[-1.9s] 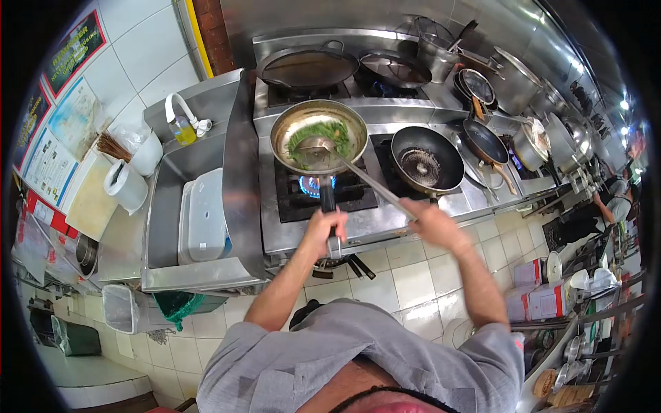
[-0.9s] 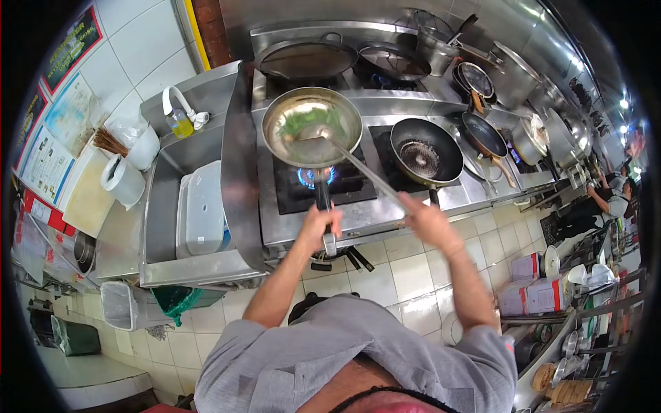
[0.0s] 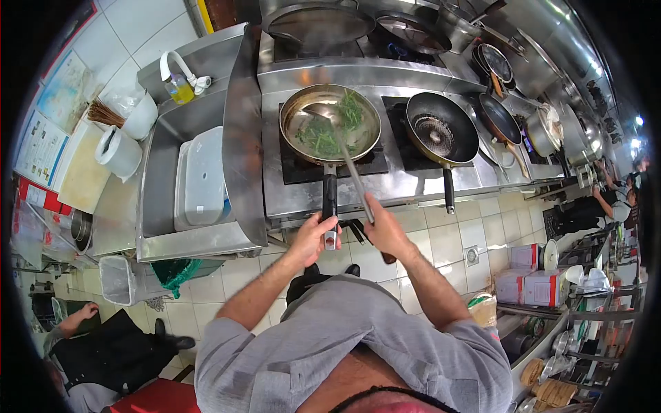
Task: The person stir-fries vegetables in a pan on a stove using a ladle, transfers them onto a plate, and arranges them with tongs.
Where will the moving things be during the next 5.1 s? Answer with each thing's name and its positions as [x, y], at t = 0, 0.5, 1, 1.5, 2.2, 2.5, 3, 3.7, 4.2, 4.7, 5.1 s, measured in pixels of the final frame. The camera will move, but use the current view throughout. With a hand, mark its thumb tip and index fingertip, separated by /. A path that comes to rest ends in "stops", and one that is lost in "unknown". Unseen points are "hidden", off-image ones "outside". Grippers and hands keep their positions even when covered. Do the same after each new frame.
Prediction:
long metal ladle with wooden handle: [351, 168] [359, 169] [357, 174] [370, 171] [355, 165] [376, 175] [375, 160] [374, 159] [383, 155] [379, 149] [374, 180]
left hand: [333, 218]/[336, 218] [327, 219]/[333, 217] [326, 219]/[332, 215] [330, 220]/[335, 214] [330, 220]/[336, 213] [327, 215]/[336, 212] [311, 219]/[323, 218] [312, 227]/[315, 230] [311, 226]/[314, 231] [312, 224]/[314, 228] [308, 217]/[309, 218]
right hand: [376, 224]/[374, 195] [380, 226]/[381, 198] [380, 221]/[379, 192] [393, 223]/[390, 198] [383, 212]/[378, 186] [419, 228]/[413, 200] [391, 211]/[390, 185] [393, 207]/[394, 185] [393, 202]/[394, 180] [392, 198]/[394, 174] [385, 234]/[389, 212]

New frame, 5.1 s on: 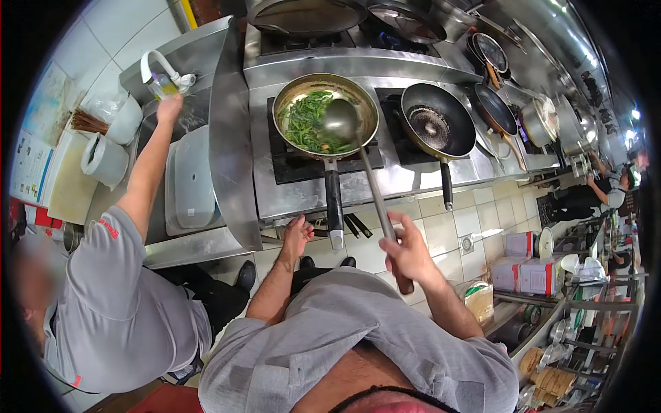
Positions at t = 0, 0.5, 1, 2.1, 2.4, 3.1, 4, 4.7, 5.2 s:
steel frying pan with black handle: [325, 118] [325, 118] [325, 118] [325, 118] [325, 118] [321, 156] [398, 289] [454, 301] [462, 308]
long metal ladle with wooden handle: [372, 182] [389, 157] [375, 162] [394, 146] [384, 180] [382, 227] [416, 371] [449, 378] [434, 364]
green leafy vegetables: [312, 124] [310, 121] [320, 129] [323, 136] [321, 141] [321, 184] [379, 327] [442, 331] [456, 323]
left hand: [302, 216]/[304, 217] [302, 210]/[308, 208] [310, 208]/[305, 210] [306, 206]/[298, 205] [324, 213]/[344, 213] [313, 271]/[309, 267] [324, 374]/[322, 367] [384, 353]/[386, 346] [408, 339]/[410, 335]
right hand: [385, 238]/[388, 214] [410, 210]/[408, 185] [408, 209]/[402, 179] [428, 195]/[419, 168] [416, 230]/[409, 196] [415, 291]/[410, 261] outside/[411, 402] [410, 407]/[428, 397] [407, 384]/[416, 376]

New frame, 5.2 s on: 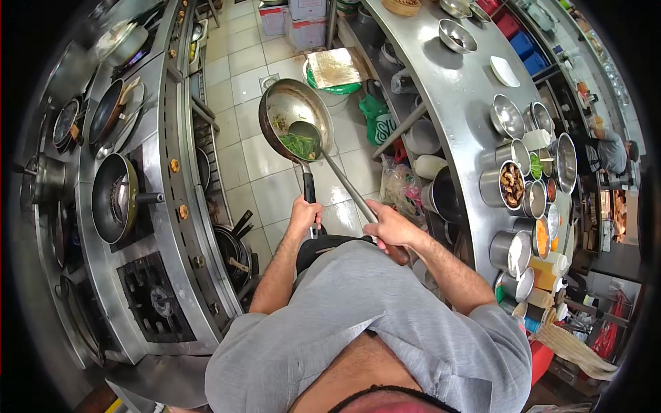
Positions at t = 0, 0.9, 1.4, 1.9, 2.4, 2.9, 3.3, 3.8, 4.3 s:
steel frying pan with black handle: [296, 123] [336, 58] [432, 21] [431, 8] outside outside outside [499, 7] [529, 25]
long metal ladle with wooden handle: [346, 184] [392, 91] [525, 71] [533, 84] [522, 88] [525, 86] [527, 84] [538, 66] [540, 77]
green leafy vegetables: [299, 146] [319, 39] [464, 9] [516, 65] [505, 71] stops
left hand: [323, 208]/[316, 205] [337, 167]/[328, 160] [412, 110]/[405, 106] [410, 73]/[406, 70] [392, 52]/[388, 50] unknown
right hand: [368, 230]/[366, 205] [423, 139]/[405, 123] [542, 117]/[528, 99] [529, 99]/[530, 99] [518, 106]/[520, 102] [519, 107]/[522, 105] [519, 103]/[525, 100] [539, 104]/[542, 93] [554, 123]/[552, 104]

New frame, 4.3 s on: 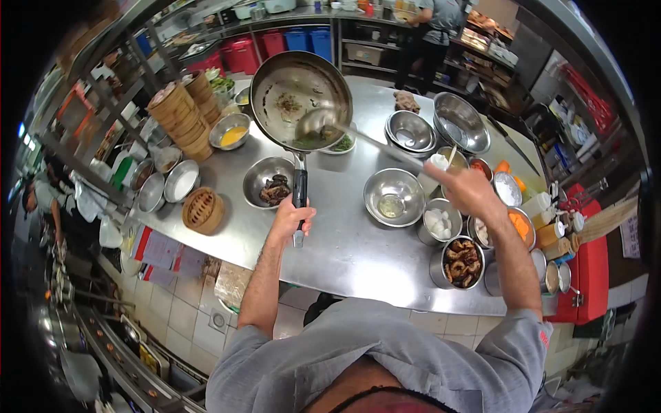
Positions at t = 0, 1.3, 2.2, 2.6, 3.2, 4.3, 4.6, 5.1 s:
steel frying pan with black handle: [301, 103] [314, 78] [328, 83] [329, 82] [328, 82] [337, 113] [341, 121] [367, 150]
long metal ladle with wooden handle: [382, 147] [361, 115] [380, 127] [367, 148] [374, 152] [347, 169] [347, 170] [376, 201]
left hand: [314, 213]/[306, 208] [303, 173]/[297, 169] [292, 166]/[290, 161] [290, 163]/[288, 159] [289, 160]/[284, 157] [311, 192]/[311, 188] [313, 209]/[317, 202] [370, 257]/[375, 252]
right hand: [450, 189]/[426, 163] [387, 171]/[383, 141] [420, 175]/[404, 148] [400, 199]/[390, 168] [414, 205]/[399, 177] [355, 186]/[356, 174] [489, 173]/[491, 163] [606, 185]/[607, 183]

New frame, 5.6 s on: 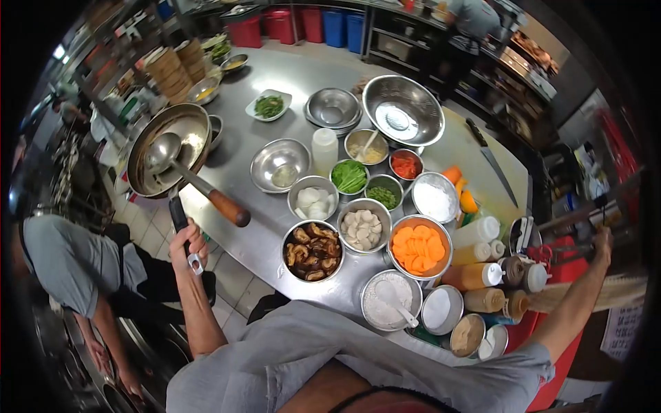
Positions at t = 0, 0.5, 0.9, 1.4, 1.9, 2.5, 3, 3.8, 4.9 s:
steel frying pan with black handle: [170, 152] [168, 149] [150, 132] [135, 122] [143, 121] [151, 120] [155, 118] stops
long metal ladle with wooden handle: [196, 182] [194, 175] [172, 165] [149, 158] [154, 154] [161, 152] [164, 148] stops
metal tongs with red and black grips: hidden hidden [498, 107] [250, 107] [255, 102] [257, 91] [264, 99] [269, 102] [267, 90]
left hand: [188, 225]/[187, 229] [187, 220]/[189, 216] [161, 204]/[163, 198] [138, 192]/[141, 188] [141, 187]/[145, 183] [147, 183]/[151, 181] [149, 181]/[153, 178] stops
right hand: [597, 234]/[598, 233] [614, 189]/[616, 192] [457, 135]/[487, 125] [253, 119]/[265, 126] [260, 107]/[265, 108] [263, 97]/[270, 96] [271, 100]/[279, 99] [276, 101]/[282, 101] [272, 93]/[279, 93]

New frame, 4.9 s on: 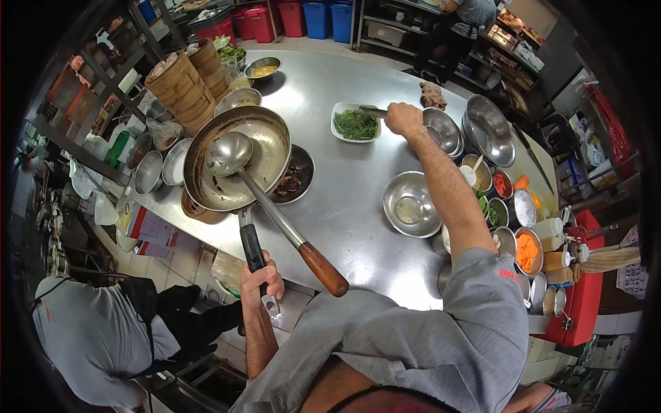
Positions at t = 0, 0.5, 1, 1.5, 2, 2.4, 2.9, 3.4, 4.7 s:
steel frying pan with black handle: [238, 159] [235, 163] [238, 160] [238, 161] [238, 162] [239, 161] [240, 159] [258, 131] [522, 218]
long metal ladle with wooden handle: [272, 209] [268, 211] [270, 208] [271, 210] [271, 210] [272, 209] [271, 208] [287, 184] [464, 288]
metal tongs with red and black grips: [378, 112] [366, 126] [374, 117] [379, 109] [377, 124] [379, 108] [380, 111] [380, 110] [570, 313]
left hand: [269, 267]/[266, 259] [268, 268]/[265, 261] [267, 267]/[265, 258] [268, 267]/[266, 258] [268, 267]/[266, 258] [269, 267]/[266, 258] [270, 266]/[267, 257] [273, 241]/[273, 230] [420, 330]/[431, 307]
right hand: [392, 117]/[394, 116] [379, 122]/[380, 119] [381, 120]/[387, 117] [394, 112]/[395, 111] [385, 124]/[390, 120] [396, 110]/[398, 110] [393, 116]/[396, 116] [387, 131]/[394, 129] [563, 324]/[557, 319]

